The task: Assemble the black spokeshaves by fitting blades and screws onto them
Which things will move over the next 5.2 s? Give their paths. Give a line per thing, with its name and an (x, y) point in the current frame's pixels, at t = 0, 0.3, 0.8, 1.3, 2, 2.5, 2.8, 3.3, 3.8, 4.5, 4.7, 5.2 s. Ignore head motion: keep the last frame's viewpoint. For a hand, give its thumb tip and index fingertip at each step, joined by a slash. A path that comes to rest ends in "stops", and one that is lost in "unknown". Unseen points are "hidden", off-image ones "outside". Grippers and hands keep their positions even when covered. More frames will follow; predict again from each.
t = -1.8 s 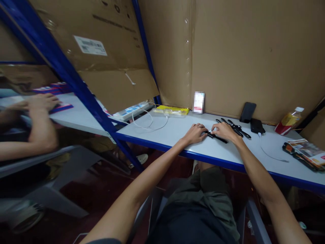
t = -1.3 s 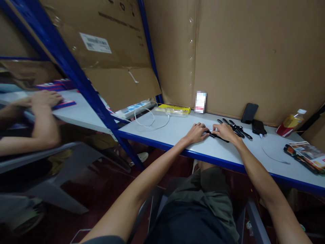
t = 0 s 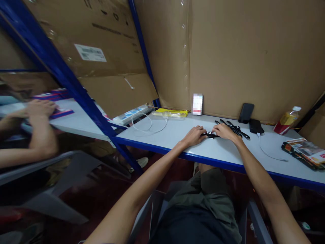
black spokeshave: (210, 135) (209, 135) (210, 135) (211, 129) (210, 124) stops
black spokeshave: (238, 129) (238, 129) (238, 129) (238, 129) (238, 129) (236, 120) (216, 123) (210, 135) stops
left hand: (207, 136)/(207, 134) (207, 136)/(206, 135) (207, 136)/(206, 136) (204, 133)/(207, 126) (204, 134)/(205, 132) (202, 136)/(211, 133) (200, 133)/(208, 129) (202, 133)/(205, 132) (204, 134)/(206, 134) (202, 135)/(211, 131) stops
right hand: (213, 130)/(213, 134) (213, 132)/(212, 135) (213, 133)/(211, 135) (215, 131)/(217, 127) (240, 135)/(242, 131) (236, 128)/(237, 128) (219, 130)/(221, 131) (217, 140)/(216, 138) (212, 133)/(212, 133) (213, 133)/(210, 133) (213, 133)/(210, 134) (214, 134)/(209, 137)

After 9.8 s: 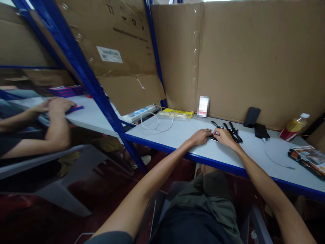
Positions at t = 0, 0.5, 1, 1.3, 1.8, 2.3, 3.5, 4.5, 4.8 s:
black spokeshave: (218, 127) (218, 127) (218, 127) (218, 127) (218, 127) (218, 127) (223, 135) (213, 139) (215, 140)
black spokeshave: (213, 137) (213, 136) (213, 136) (215, 136) (217, 136) (214, 134) (196, 128) (200, 125) (200, 125)
black blade cap: hidden hidden hidden hidden hidden hidden (224, 134) (214, 138) (216, 139)
silver thumb screw: hidden hidden hidden hidden hidden hidden (224, 134) (213, 137) (215, 138)
left hand: (207, 136)/(214, 135) (207, 136)/(214, 135) (207, 136)/(214, 134) (208, 136)/(214, 133) (210, 135)/(215, 134) (206, 133)/(209, 133) (203, 128)/(207, 125) (208, 128)/(211, 127) (211, 144)/(217, 137)
right hand: (214, 135)/(214, 135) (214, 136)/(214, 136) (215, 135)/(216, 135) (218, 130)/(220, 131) (236, 127)/(238, 129) (216, 127)/(218, 129) (234, 143)/(228, 142) (236, 127)/(237, 135) (228, 132)/(229, 137)

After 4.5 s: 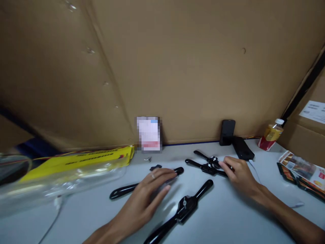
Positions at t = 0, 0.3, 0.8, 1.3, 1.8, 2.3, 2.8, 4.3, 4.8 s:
black spokeshave: (186, 208) (189, 210) (185, 210) (190, 205) (191, 215) (189, 216) (192, 215) (191, 217) (193, 215)
black blade cap: (187, 205) (191, 206) (191, 208) (192, 210) (192, 212) (192, 212) (192, 213) (192, 215) (194, 212)
silver thumb screw: (185, 202) (188, 203) (190, 205) (192, 206) (193, 208) (189, 210) (192, 211) (191, 213) (195, 209)
left hand: (169, 188)/(177, 176) (183, 231)/(192, 199) (189, 225)/(186, 206) (190, 216)/(190, 196) (188, 229)/(191, 199) (184, 229)/(191, 200) (184, 228)/(192, 199) (184, 229)/(190, 200) (184, 225)/(190, 200)
right hand: (219, 164)/(224, 175) (210, 182)/(214, 190) (184, 201)/(192, 203) (193, 198)/(199, 201) (203, 207)/(195, 216) (203, 211)/(188, 215) (204, 213)/(188, 214) (204, 204)/(190, 209) (202, 210)/(193, 221)

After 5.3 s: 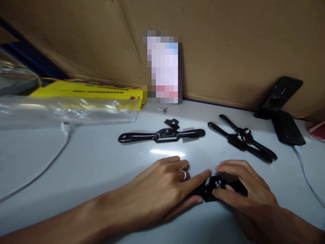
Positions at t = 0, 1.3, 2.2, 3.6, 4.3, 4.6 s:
black spokeshave: (214, 189) (213, 190) (214, 193) (207, 165) (197, 144) (195, 142)
black spokeshave: (236, 141) (236, 141) (236, 141) (240, 143) (245, 149) (248, 163)
black blade cap: (216, 185) (217, 188) (221, 140) stops
flat steel blade: hidden hidden (214, 187) (184, 126) stops
silver thumb screw: (218, 183) (219, 188) (205, 129) stops
left hand: (202, 196)/(210, 171) (202, 197)/(207, 178) (202, 197)/(207, 179) (192, 171)/(194, 161) (184, 154)/(184, 148) (183, 149)/(184, 142)
right hand: (233, 188)/(213, 193) (222, 185)/(210, 179) (219, 184)/(214, 183) (242, 141)/(241, 138) (250, 147)/(252, 149) (256, 163)/(259, 169)

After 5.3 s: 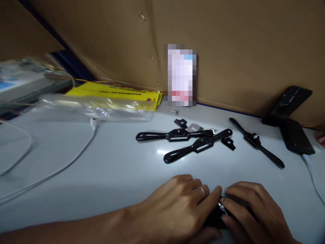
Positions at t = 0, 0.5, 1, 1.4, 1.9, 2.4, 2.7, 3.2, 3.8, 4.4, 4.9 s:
black spokeshave: (220, 212) (221, 217) (218, 216) (222, 218) stops
silver thumb screw: (221, 206) (223, 210) (223, 211) (222, 212) (224, 213) (223, 213) (223, 214) (223, 214) (223, 214) (223, 214) (222, 211)
left hand: (221, 230)/(220, 194) (222, 233)/(213, 208) (219, 231)/(217, 199) (219, 235)/(223, 194) stops
right hand: (230, 209)/(220, 204) (228, 213)/(215, 216) (229, 210)/(216, 200) (235, 210)/(221, 204) (231, 213)/(216, 208) (236, 208)/(222, 201) (237, 208)/(221, 203) (231, 211)/(219, 207) (235, 209)/(219, 200) (234, 209)/(219, 198) (233, 207)/(219, 193)

